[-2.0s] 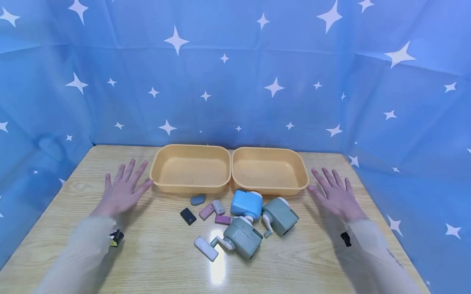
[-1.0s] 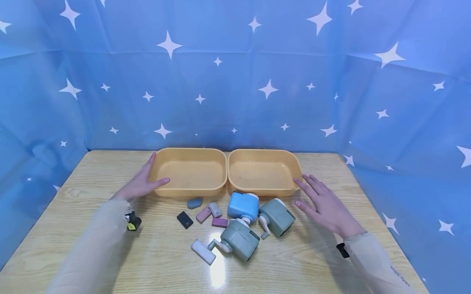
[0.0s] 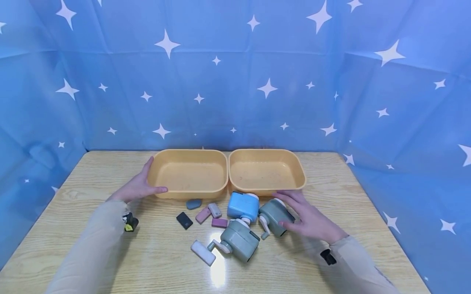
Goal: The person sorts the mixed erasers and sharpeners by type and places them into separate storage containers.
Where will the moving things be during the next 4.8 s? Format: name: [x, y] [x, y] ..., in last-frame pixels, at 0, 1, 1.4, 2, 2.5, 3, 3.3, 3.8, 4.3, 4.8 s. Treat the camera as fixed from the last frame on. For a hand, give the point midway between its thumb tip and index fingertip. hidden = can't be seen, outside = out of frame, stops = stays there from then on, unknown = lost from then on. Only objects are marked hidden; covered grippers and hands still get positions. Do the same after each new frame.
gray-green crank pencil sharpener: [277, 216] [277, 217] [276, 217] [278, 216] [283, 215] [284, 207] [278, 198] [269, 182] [262, 175] [254, 170]
right hand: [282, 208] [282, 217] [284, 213] [285, 214] [292, 213] [293, 206] [288, 197] [278, 182] [271, 174] [262, 169]

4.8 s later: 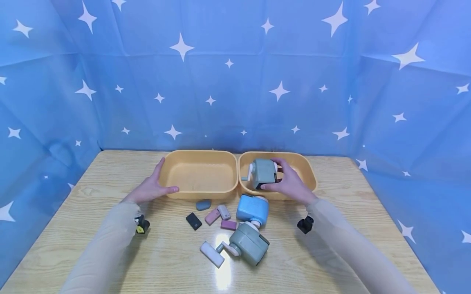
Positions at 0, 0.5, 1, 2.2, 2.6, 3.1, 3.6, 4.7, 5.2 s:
right hand: [272, 172] [267, 173] [266, 175] [274, 183] [271, 187] [266, 197] [261, 208] [258, 227] [254, 235]

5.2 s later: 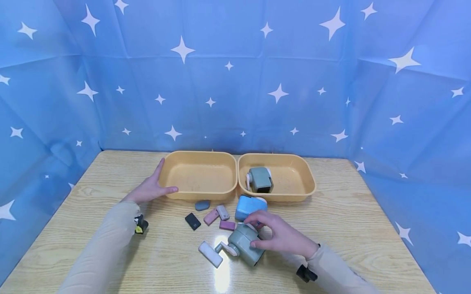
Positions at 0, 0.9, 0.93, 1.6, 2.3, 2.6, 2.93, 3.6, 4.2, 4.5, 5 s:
gray-green crank pencil sharpener: [247, 244] [245, 247] [245, 247] [243, 245] [241, 244] [243, 237] [251, 234] [266, 226] [285, 216] [289, 210] [294, 192]
right hand: [252, 235] [252, 241] [252, 241] [245, 243] [241, 240] [245, 235] [252, 231] [268, 223] [287, 213] [292, 206] [298, 189]

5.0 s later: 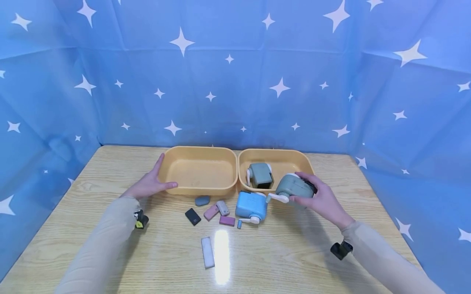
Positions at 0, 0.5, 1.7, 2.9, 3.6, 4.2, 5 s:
gray-green crank pencil sharpener: [294, 189] [295, 178] [290, 161] [281, 167] stops
right hand: [299, 185] [301, 171] [294, 159] [284, 159] [280, 172] [280, 181] [272, 198]

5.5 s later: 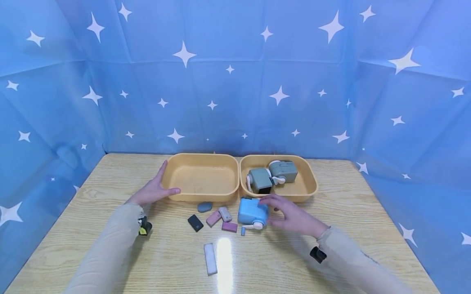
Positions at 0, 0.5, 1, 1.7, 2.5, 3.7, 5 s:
blue crank pencil sharpener: [253, 212] [251, 216] [250, 217] [251, 226] [250, 226] [256, 219] [260, 218]
right hand: [268, 213] [263, 221] [254, 222] [254, 227] [255, 224] [258, 216] [263, 216]

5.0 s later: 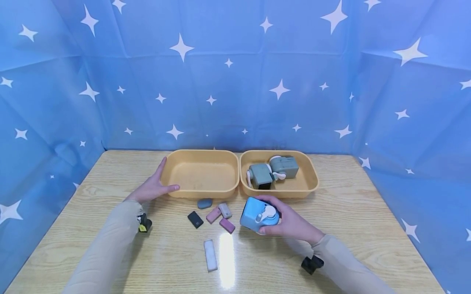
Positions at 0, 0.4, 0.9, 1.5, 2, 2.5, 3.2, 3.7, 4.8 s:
blue crank pencil sharpener: [260, 216] [264, 214] [273, 206] [289, 189] [296, 180] [297, 176] [291, 181] stops
right hand: [263, 213] [267, 211] [277, 203] [293, 187] [300, 176] [300, 172] [298, 176] [298, 178] [289, 188]

